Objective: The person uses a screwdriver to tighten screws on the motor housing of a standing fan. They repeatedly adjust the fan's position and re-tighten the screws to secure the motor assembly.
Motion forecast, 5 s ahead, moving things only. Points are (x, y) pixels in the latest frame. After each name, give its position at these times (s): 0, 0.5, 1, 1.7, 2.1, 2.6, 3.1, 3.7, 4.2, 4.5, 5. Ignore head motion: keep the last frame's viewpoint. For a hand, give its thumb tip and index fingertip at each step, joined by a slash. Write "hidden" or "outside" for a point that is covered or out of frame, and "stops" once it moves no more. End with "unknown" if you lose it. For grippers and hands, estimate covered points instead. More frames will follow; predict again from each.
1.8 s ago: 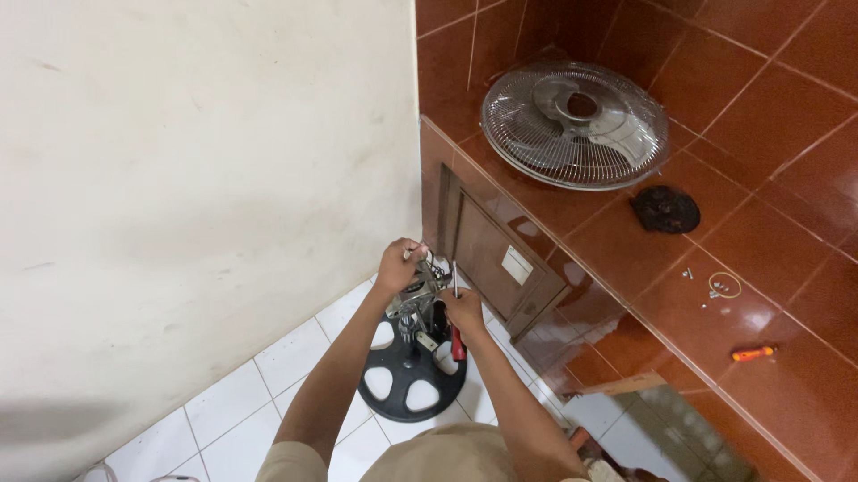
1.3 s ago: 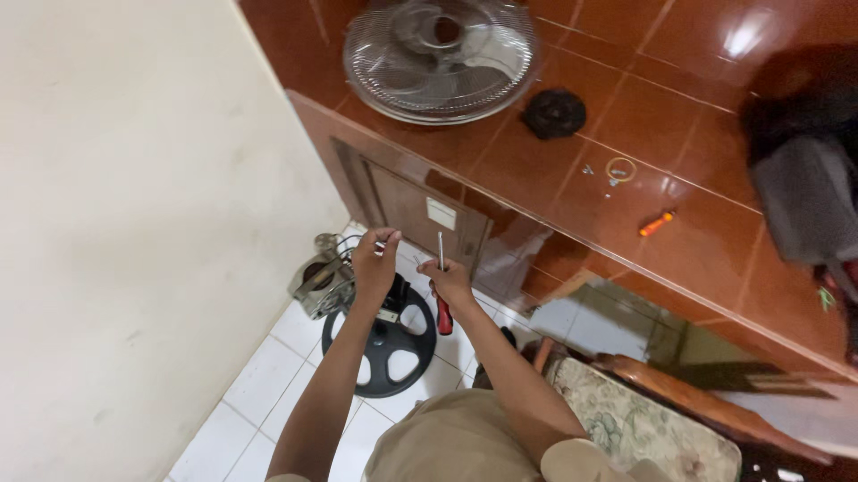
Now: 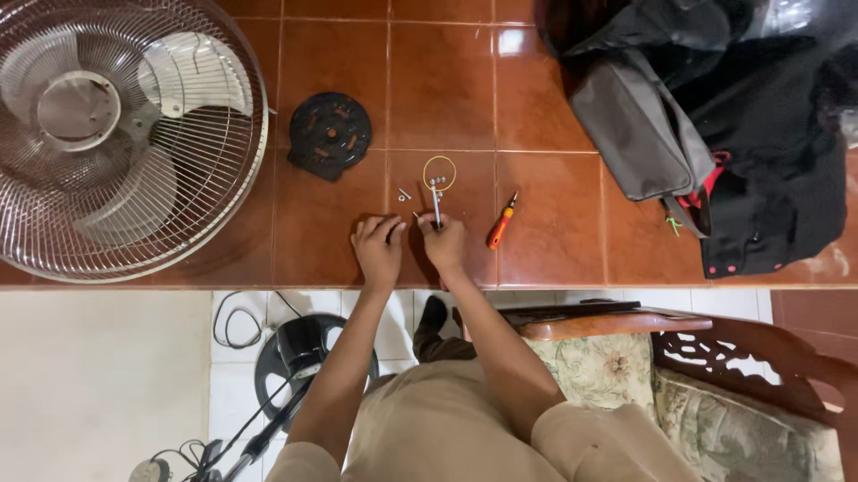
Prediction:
red and black screwdriver: (437, 214) (419, 207) (422, 208) (418, 232) (349, 299) outside outside outside (247, 477) (264, 456) outside
standing fan with exposed motor and black base: (268, 422) (268, 422) (268, 422) (268, 422) (268, 422) (268, 422) (268, 422) (268, 422) (268, 422) (268, 422) (258, 443)
small metal bolt: (416, 216) (408, 209) (411, 213) (430, 200) stops
small metal wrench: (390, 234) hidden hidden (381, 244) (350, 322) outside hidden hidden hidden hidden hidden
left hand: (402, 225)/(398, 219) (403, 222)/(402, 212) (405, 222)/(398, 218) (387, 231)/(384, 223) (357, 302)/(358, 291) (281, 476)/(287, 467) outside outside outside outside outside
right hand: (421, 221)/(424, 220) (413, 216)/(416, 213) (415, 215)/(419, 212) (404, 233)/(410, 231) (347, 292)/(349, 286) (261, 470)/(261, 456) outside outside (255, 459)/(274, 463) (264, 451)/(278, 456) outside

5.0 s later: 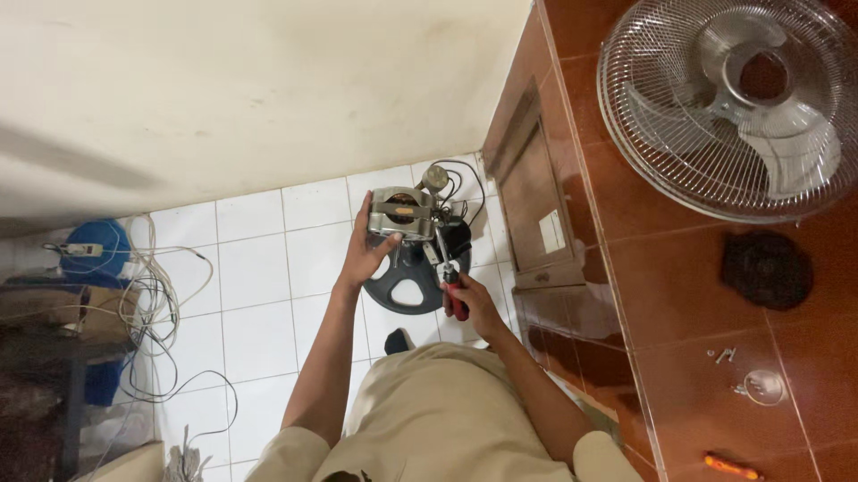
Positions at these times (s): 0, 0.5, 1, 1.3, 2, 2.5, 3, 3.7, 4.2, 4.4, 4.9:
red and black screwdriver: (450, 277) (423, 299) (424, 273) (424, 267) (423, 269) (425, 273) (439, 264) stops
standing fan with exposed motor and black base: (406, 225) (405, 221) (409, 211) (406, 213) (413, 215) (413, 215) (414, 210) (410, 205) (414, 202) (418, 201) (432, 196)
left hand: (402, 237)/(371, 192) (400, 241)/(357, 208) (385, 240)/(380, 213) (378, 236)/(363, 209) (382, 236)/(369, 205) (385, 240)/(374, 204) (397, 238)/(379, 214) (392, 239)/(373, 210) (391, 237)/(374, 206) (394, 235)/(373, 206) (393, 232)/(376, 199)
right hand: (458, 291)/(445, 290) (429, 315)/(422, 313) (429, 285)/(431, 291) (426, 277)/(429, 284) (430, 277)/(423, 281) (434, 274)/(422, 284) (444, 273)/(442, 276) (445, 270)/(443, 264) stops

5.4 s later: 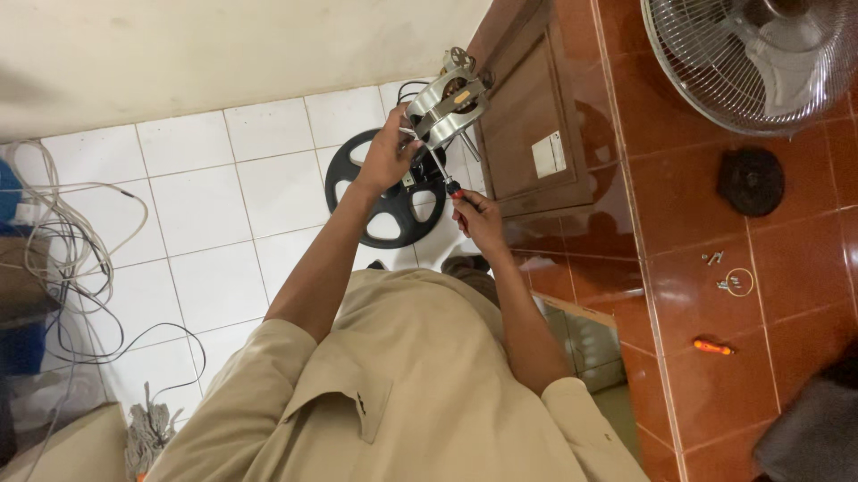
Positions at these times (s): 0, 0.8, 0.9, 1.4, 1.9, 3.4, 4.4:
red and black screwdriver: (452, 186) (449, 186) (450, 185) (448, 182) (457, 176) (448, 162) (441, 180)
right hand: (456, 201)/(451, 197) (451, 203)/(450, 192) (451, 201)/(450, 191) (453, 195)/(450, 196) (456, 191)/(457, 186) (447, 172)/(446, 175) (445, 185)/(439, 189)

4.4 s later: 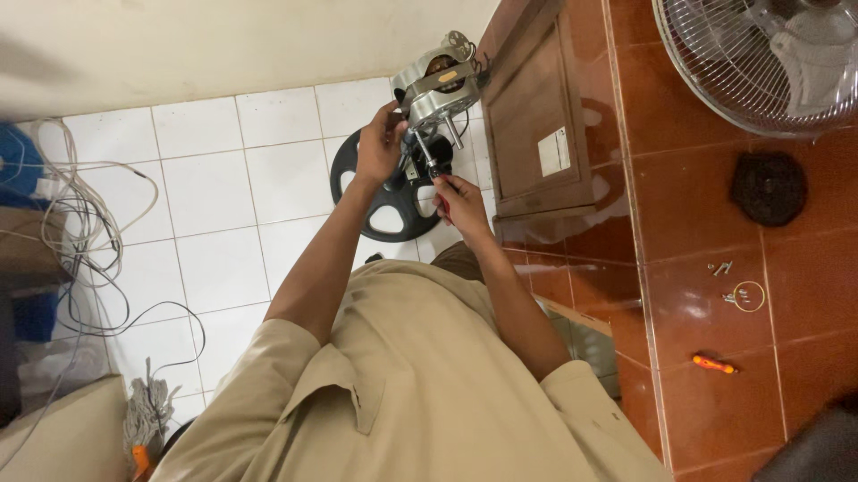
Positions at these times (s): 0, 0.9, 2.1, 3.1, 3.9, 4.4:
red and black screwdriver: (434, 174) (439, 171) (443, 157) (442, 162) (437, 162) (435, 173)

